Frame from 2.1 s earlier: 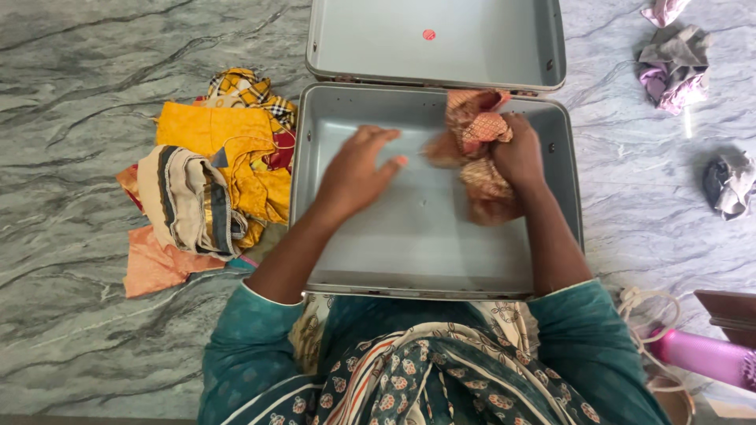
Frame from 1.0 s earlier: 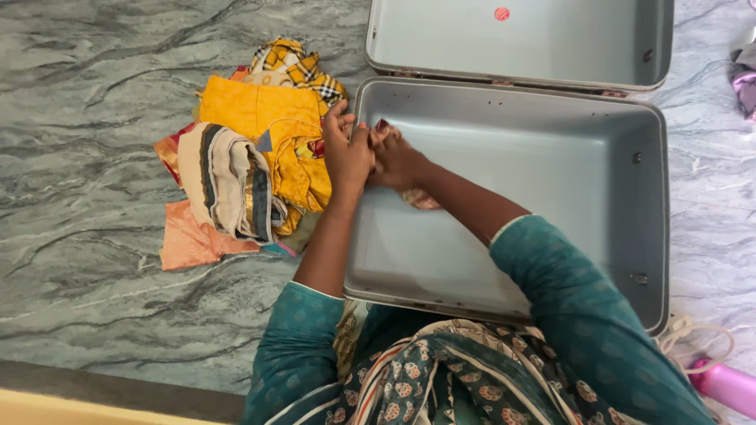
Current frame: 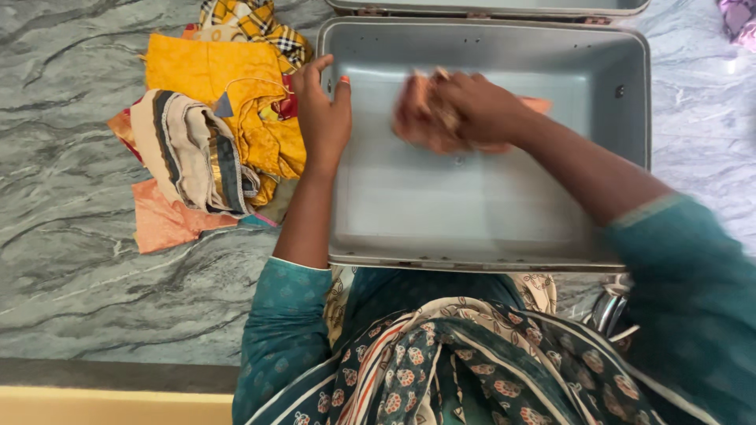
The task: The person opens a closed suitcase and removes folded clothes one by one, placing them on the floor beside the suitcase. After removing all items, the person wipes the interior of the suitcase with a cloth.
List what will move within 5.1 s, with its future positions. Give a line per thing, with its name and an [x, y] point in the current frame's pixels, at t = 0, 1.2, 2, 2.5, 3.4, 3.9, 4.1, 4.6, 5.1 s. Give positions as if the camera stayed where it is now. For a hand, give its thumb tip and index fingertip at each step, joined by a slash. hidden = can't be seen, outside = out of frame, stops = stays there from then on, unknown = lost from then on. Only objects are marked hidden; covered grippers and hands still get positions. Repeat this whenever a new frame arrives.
orange and maroon patterned blouse cloth: [439, 114] [403, 111] [540, 201] [433, 102] [523, 124] [549, 152] [548, 185] [588, 243] outside
left hand: [344, 79]/[331, 59] [348, 82]/[342, 66] [359, 87]/[353, 77] [358, 95]/[351, 86] [365, 98]/[355, 84] [371, 107]/[358, 89] [371, 106]/[357, 88] [415, 133]/[409, 110] [466, 174]/[470, 156]
right hand: [456, 131]/[435, 101] [359, 142]/[359, 95] [507, 245]/[495, 232] [415, 141]/[396, 104] [541, 128]/[523, 83] [535, 197]/[533, 156] [533, 226]/[531, 185] [549, 245]/[549, 245] [737, 292]/[720, 269]

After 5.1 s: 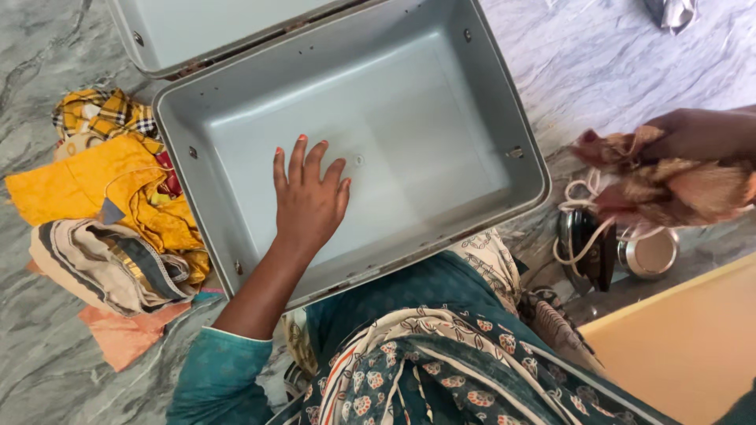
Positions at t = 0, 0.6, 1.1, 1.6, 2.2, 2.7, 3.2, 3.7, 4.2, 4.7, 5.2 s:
orange and maroon patterned blouse cloth: [667, 183] [396, 98] [454, 171] [507, 203] [687, 198] [422, 125] [465, 179] [513, 191] [695, 198] [419, 129] [470, 189]
left hand: [346, 184]/[340, 165] [330, 186]/[323, 168] [363, 213]/[359, 197] [371, 221]/[369, 204] [371, 223]/[370, 205] [365, 221]/[363, 204] [372, 232]/[371, 218] [375, 231]/[374, 213] [375, 232]/[375, 213] [370, 226]/[368, 209] [372, 229]/[369, 210]
right hand: [638, 181]/[621, 164] [421, 115]/[411, 84] [481, 223]/[455, 184] [496, 208]/[492, 199] [672, 185]/[668, 167] [469, 169]/[471, 145] [487, 217]/[463, 203] [525, 222]/[518, 202] [671, 189]/[673, 140] [458, 175]/[418, 131] [493, 217]/[486, 207]

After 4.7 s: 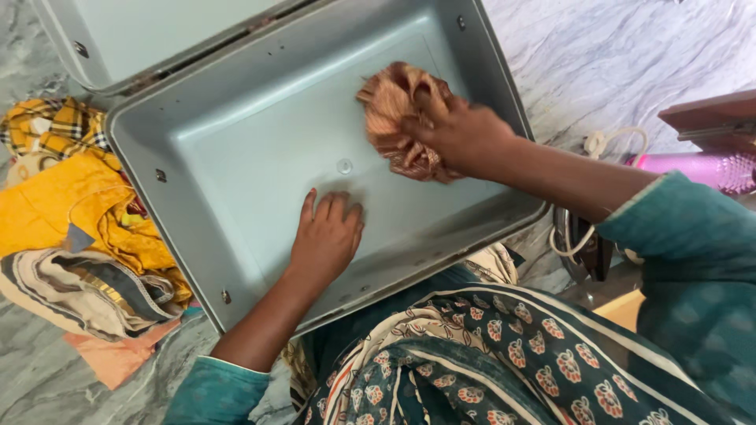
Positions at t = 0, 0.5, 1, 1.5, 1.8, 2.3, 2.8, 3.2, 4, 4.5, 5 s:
orange and maroon patterned blouse cloth: [404, 120] [463, 179] [549, 205] [682, 143] [468, 61] [337, 150] [340, 183] [345, 188] [308, 138] [320, 144] [330, 143]
left hand: [358, 226]/[355, 208] [361, 229]/[357, 209] [359, 226]/[355, 206] [357, 228]/[350, 208] [329, 207]/[318, 184] [288, 188]/[276, 169] [298, 208]/[258, 154] [290, 201]/[275, 152] [216, 262]/[225, 239] [293, 277]/[304, 260] [336, 256]/[320, 226]
right hand: [448, 167]/[404, 122] [487, 209]/[480, 197] [551, 213]/[553, 210] [665, 119]/[686, 84] [521, 126]/[506, 75] [367, 154]/[341, 123] [367, 199]/[341, 174] [366, 137]/[373, 97] [453, 13]/[445, 5] [458, 27]/[433, 5] [444, 23]/[428, 14]

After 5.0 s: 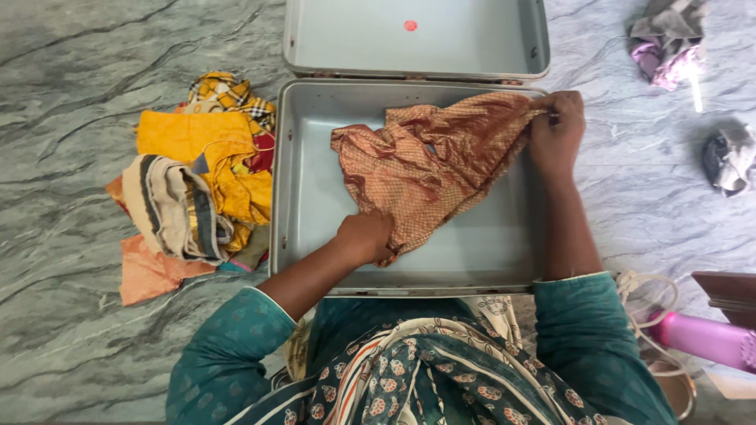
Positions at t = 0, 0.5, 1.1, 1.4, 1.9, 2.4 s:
orange and maroon patterned blouse cloth: [428, 165] [428, 166] [431, 162] [430, 167] [444, 149] [422, 78]
left hand: [388, 257]/[384, 228] [395, 249]/[404, 229] [392, 253]/[416, 221] [393, 242]/[407, 225] [344, 166]/[347, 152] [276, 83]/[252, 38]
right hand: [545, 116]/[537, 106] [552, 109]/[542, 98] [538, 116]/[538, 93] [528, 122]/[521, 107] [583, 94]/[577, 81] [588, 78]/[619, 31]

